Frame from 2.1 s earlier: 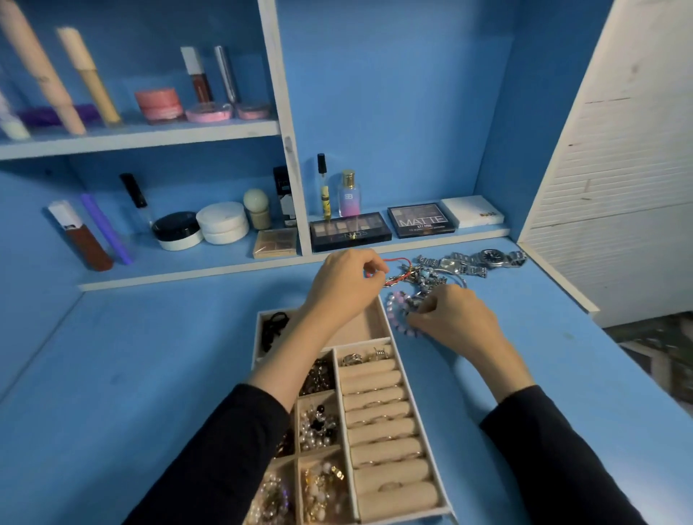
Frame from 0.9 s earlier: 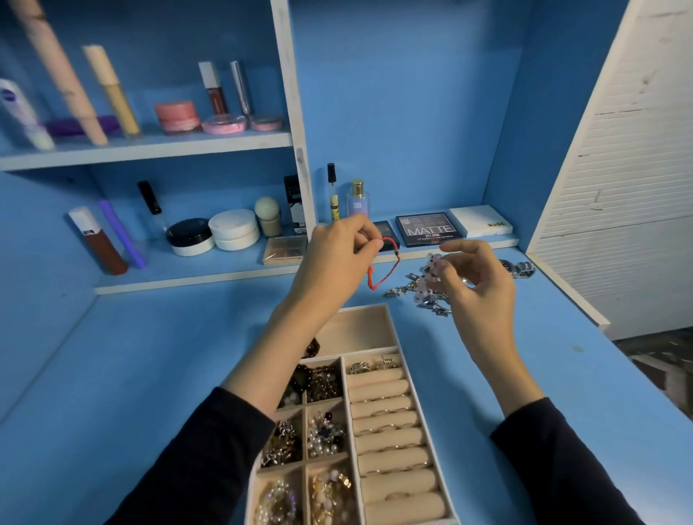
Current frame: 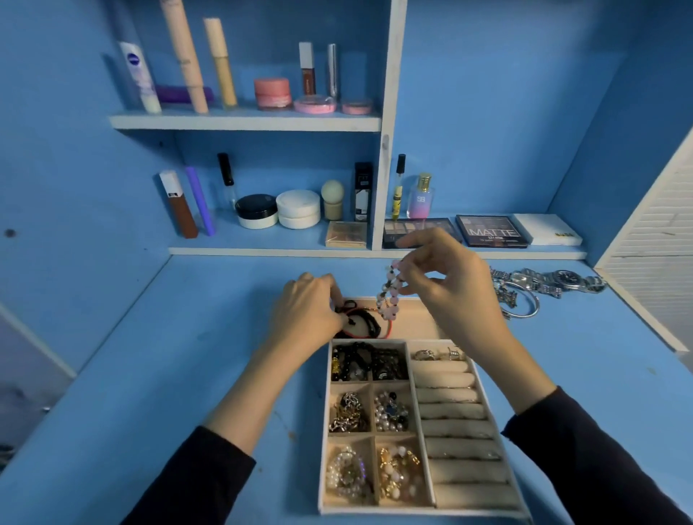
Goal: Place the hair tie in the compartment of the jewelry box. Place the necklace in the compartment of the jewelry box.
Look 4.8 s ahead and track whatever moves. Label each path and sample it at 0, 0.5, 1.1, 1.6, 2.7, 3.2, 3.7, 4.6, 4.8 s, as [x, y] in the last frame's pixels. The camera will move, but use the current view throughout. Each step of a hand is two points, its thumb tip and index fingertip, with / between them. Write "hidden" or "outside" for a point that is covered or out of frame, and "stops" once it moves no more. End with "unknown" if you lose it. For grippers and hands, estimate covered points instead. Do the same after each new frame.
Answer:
pink and purple beaded hair tie: [391, 290] [358, 317] [359, 326] [366, 324] stops
silver charm bangle: [516, 300] [516, 300] [516, 300] [516, 300] [532, 293] [540, 269] [553, 266] [479, 288] [412, 319]
silver chain necklace: [501, 288] [501, 288] [501, 288] [501, 288] [501, 288] [498, 288] [505, 297] [408, 230] [400, 234]
left hand: [341, 310]/[341, 301] [317, 281]/[319, 273] [319, 284]/[322, 275] [343, 287]/[352, 281] [477, 289]/[487, 297] [495, 293]/[488, 263] [498, 299]/[490, 287] [407, 202]/[414, 203] [397, 203]/[401, 202]
right hand: [400, 262]/[397, 247] [376, 288]/[373, 279] [383, 308]/[368, 302] [417, 299]/[408, 293] [535, 292]/[533, 294] [562, 271]/[554, 275] [573, 270]/[566, 273] [503, 279]/[499, 285] [429, 302]/[423, 311]

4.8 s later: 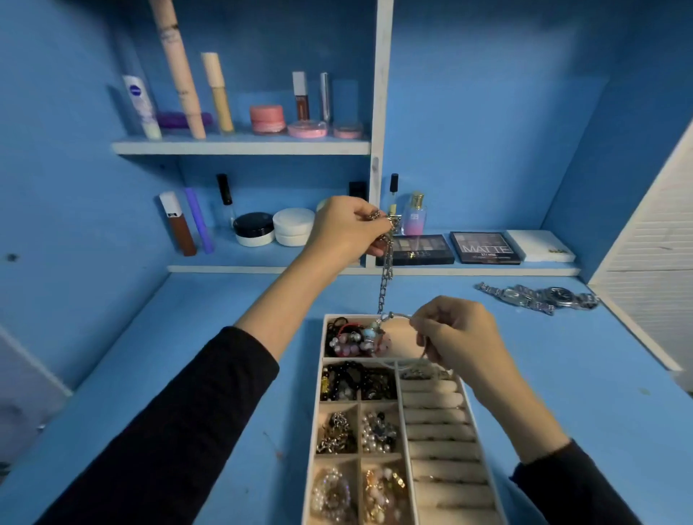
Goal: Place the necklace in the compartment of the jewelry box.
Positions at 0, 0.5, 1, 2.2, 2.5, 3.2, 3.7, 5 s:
silver charm bangle: [398, 339] [357, 335] stops
silver chain necklace: [388, 254] [400, 244] [407, 244] [378, 196] [383, 184] [373, 219] [365, 285] [363, 332]
left hand: [386, 224]/[389, 223] [396, 219]/[403, 220] [404, 212]/[409, 213] [351, 140]/[364, 137] [341, 212]/[345, 208] [363, 297]/[362, 304] [348, 332]/[352, 328] [493, 301]/[508, 299]
right hand: [418, 321]/[412, 330] [379, 319]/[375, 329] [381, 313]/[404, 327] [380, 218]/[377, 232] [401, 156]/[395, 171] [383, 159]/[382, 171] [362, 243]/[366, 251] [543, 294]/[530, 282]

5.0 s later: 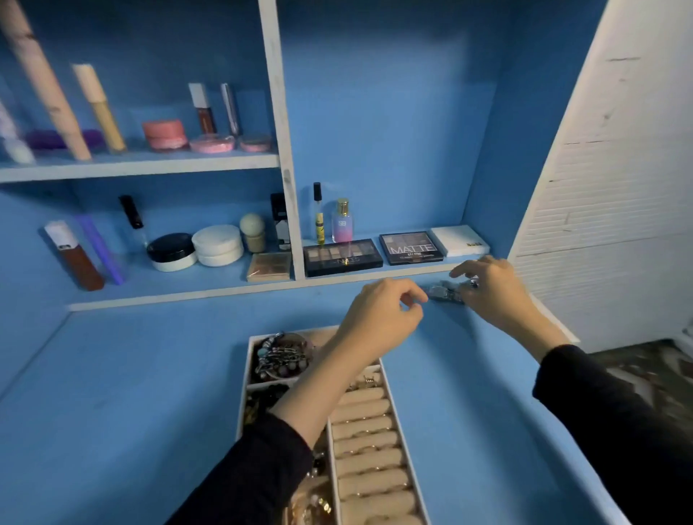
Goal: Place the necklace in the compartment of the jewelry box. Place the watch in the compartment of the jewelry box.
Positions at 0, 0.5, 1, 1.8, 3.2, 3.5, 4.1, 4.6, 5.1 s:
silver watch with round dark dial: [472, 284] [484, 279] [437, 228] [295, 283] [327, 302] [337, 314] [330, 298] [327, 304] [349, 341]
left hand: [414, 302]/[428, 297] [444, 299]/[448, 275] [435, 255]/[426, 232] [294, 252]/[266, 215] [310, 264]/[316, 257] [327, 283]/[344, 277] [319, 283]/[317, 256] [315, 279]/[310, 273] [335, 320]/[329, 324]
right hand: [464, 287]/[453, 277] [494, 290]/[472, 277] [424, 246]/[417, 225] [314, 286]/[303, 299] [330, 286]/[327, 296] [345, 287]/[341, 304] [331, 310]/[327, 270] [338, 304]/[326, 296] [357, 340]/[358, 341]

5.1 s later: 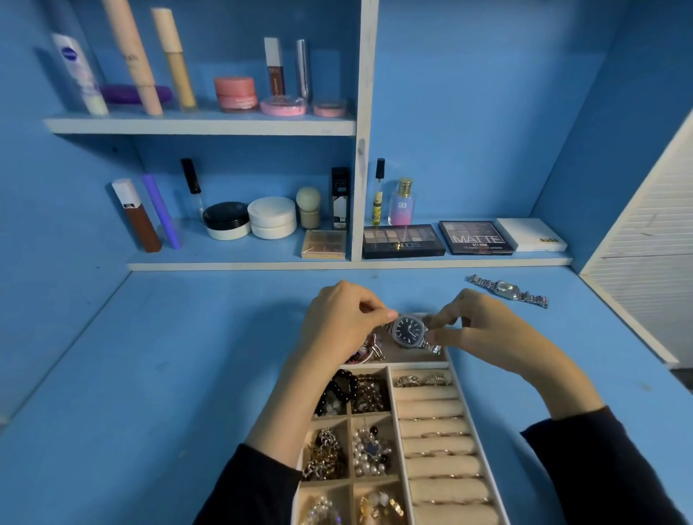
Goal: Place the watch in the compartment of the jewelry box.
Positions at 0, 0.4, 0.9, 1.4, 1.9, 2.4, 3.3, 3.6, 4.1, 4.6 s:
silver watch with square pale dial: [508, 290] [508, 290] [508, 285] [508, 280] [418, 264] [371, 272] [387, 273] [388, 281] [388, 290] [376, 296]
left hand: [399, 308]/[390, 312] [395, 316]/[383, 313] [418, 298]/[414, 290] [454, 295]/[455, 290] [411, 282]/[402, 243] [347, 256]/[328, 221] [392, 267]/[361, 224] [398, 270]/[375, 236] [377, 271]/[381, 247] [367, 277]/[367, 262]
right hand: [422, 332]/[424, 333] [423, 332]/[415, 333] [464, 293]/[464, 287] [503, 284]/[507, 283] [415, 252]/[409, 247] [394, 294]/[375, 292] [402, 275]/[392, 286] [395, 273]/[395, 293] [398, 274]/[396, 292] [384, 324]/[385, 273]

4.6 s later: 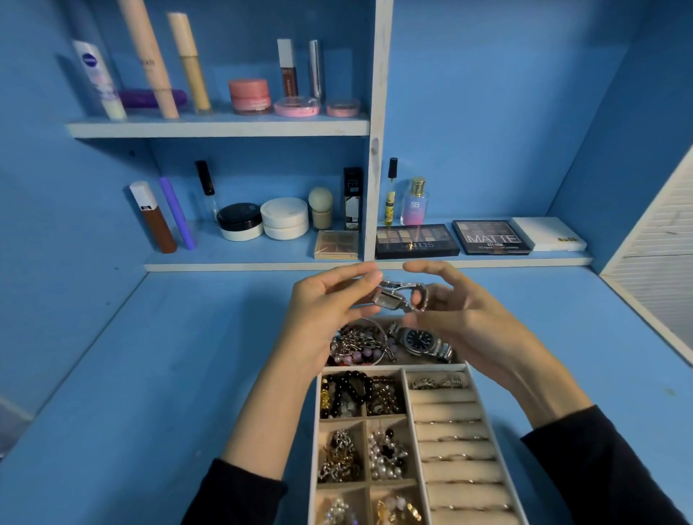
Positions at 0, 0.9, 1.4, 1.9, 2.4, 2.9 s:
silver watch with square pale dial: [392, 298] [399, 345] stops
beige compartment jewelry box: [409, 424] [409, 424] [409, 424] [408, 417] [392, 367] [401, 382]
left hand: [381, 278]/[381, 263] [386, 332]/[387, 337] [392, 307]/[397, 306] [380, 309]/[382, 314] [286, 334]/[302, 324] [287, 350]/[298, 341]
right hand: [399, 326]/[399, 274] [431, 345]/[416, 343] [448, 339]/[442, 338] [477, 329]/[464, 332] [487, 329]/[484, 298] [485, 344]/[481, 305]

